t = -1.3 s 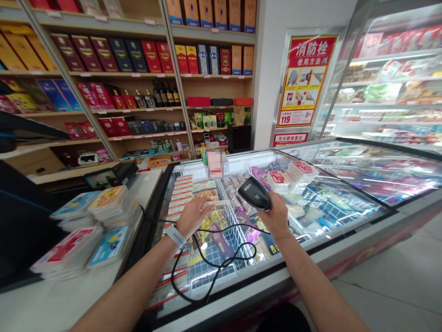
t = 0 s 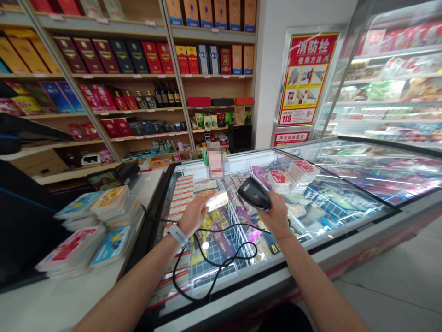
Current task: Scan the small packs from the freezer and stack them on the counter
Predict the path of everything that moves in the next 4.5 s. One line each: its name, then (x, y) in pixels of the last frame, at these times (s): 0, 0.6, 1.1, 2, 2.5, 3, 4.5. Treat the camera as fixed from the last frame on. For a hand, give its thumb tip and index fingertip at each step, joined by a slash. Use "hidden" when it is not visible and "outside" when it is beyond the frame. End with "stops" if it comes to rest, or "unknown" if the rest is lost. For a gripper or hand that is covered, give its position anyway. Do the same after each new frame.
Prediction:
black corded barcode scanner: (254, 194) (253, 194) (252, 195) (248, 198) stops
small yellow-label pack: (217, 201) (213, 195) (207, 187) (199, 181) (199, 182) stops
left hand: (207, 208)/(215, 194) (205, 204)/(210, 190) (202, 197)/(199, 183) (195, 192)/(190, 179) (196, 192)/(191, 179) (196, 192)/(190, 179) (200, 193)/(194, 179)
right hand: (257, 202)/(260, 198) (256, 204)/(259, 197) (255, 204)/(258, 198) (253, 207)/(254, 201) stops

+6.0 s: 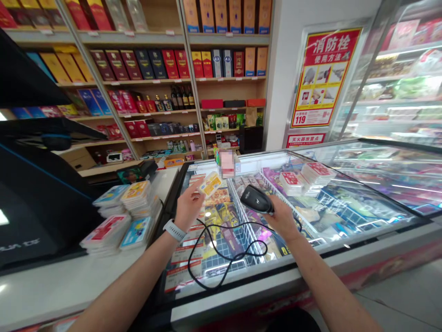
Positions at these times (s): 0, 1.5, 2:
small yellow-label pack: (211, 184) (137, 225) (139, 221)
left hand: (206, 194)/(203, 180) (133, 243)/(147, 231) (158, 236)/(159, 228)

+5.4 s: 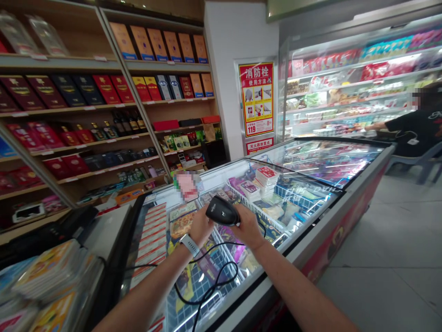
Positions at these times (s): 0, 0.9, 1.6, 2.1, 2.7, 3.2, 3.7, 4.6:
small red-label pack: hidden (205, 218) (202, 217) (200, 219) (199, 224) (191, 214) (176, 207) (173, 207)

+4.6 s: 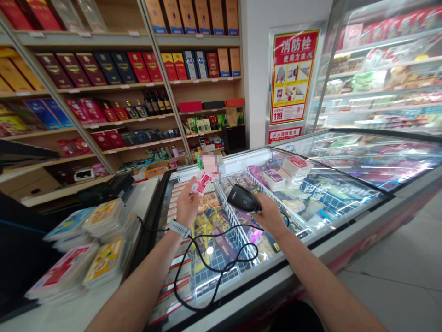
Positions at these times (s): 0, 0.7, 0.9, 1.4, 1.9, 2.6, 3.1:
small red-label pack: (201, 184) (199, 183) (199, 183) (200, 184) (200, 183) (196, 188) (157, 212)
left hand: (199, 194)/(196, 178) (196, 193)/(194, 179) (195, 193)/(193, 179) (195, 193)/(193, 178) (196, 193)/(193, 179) (192, 197)/(189, 183) (149, 226)/(147, 209)

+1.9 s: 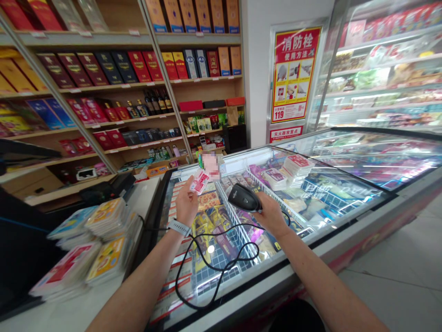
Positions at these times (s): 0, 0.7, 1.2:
small red-label pack: (201, 183) (197, 187) (158, 211)
left hand: (197, 193)/(194, 178) (193, 196)/(190, 182) (150, 224)/(149, 208)

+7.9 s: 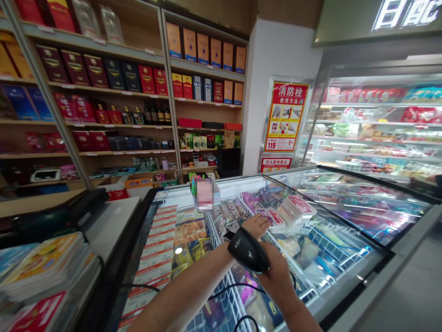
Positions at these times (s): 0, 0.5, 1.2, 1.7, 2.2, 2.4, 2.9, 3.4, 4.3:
black corded barcode scanner: (249, 251) (245, 247) (240, 224) (236, 228) (236, 230) (236, 228) (236, 229) (236, 228) (234, 232)
small purple-label pack: (266, 219) (226, 226) (199, 234) (205, 233) (202, 232) (201, 233) (203, 235) (201, 229) (197, 224)
left hand: (266, 230)/(271, 226) (222, 224)/(225, 219) (196, 231)/(198, 223) (201, 241)/(202, 231) (200, 239)/(196, 222) (199, 237)/(193, 219) (199, 239)/(197, 220) (196, 235)/(196, 219) (194, 232)/(187, 217)
right hand: (255, 259)/(254, 248) (252, 256)/(250, 244) (245, 231)/(244, 223) (244, 237)/(241, 228) (244, 238)/(240, 231) (245, 237)/(242, 229) (244, 239)/(240, 230) (243, 238)/(239, 229) (241, 240)/(239, 235)

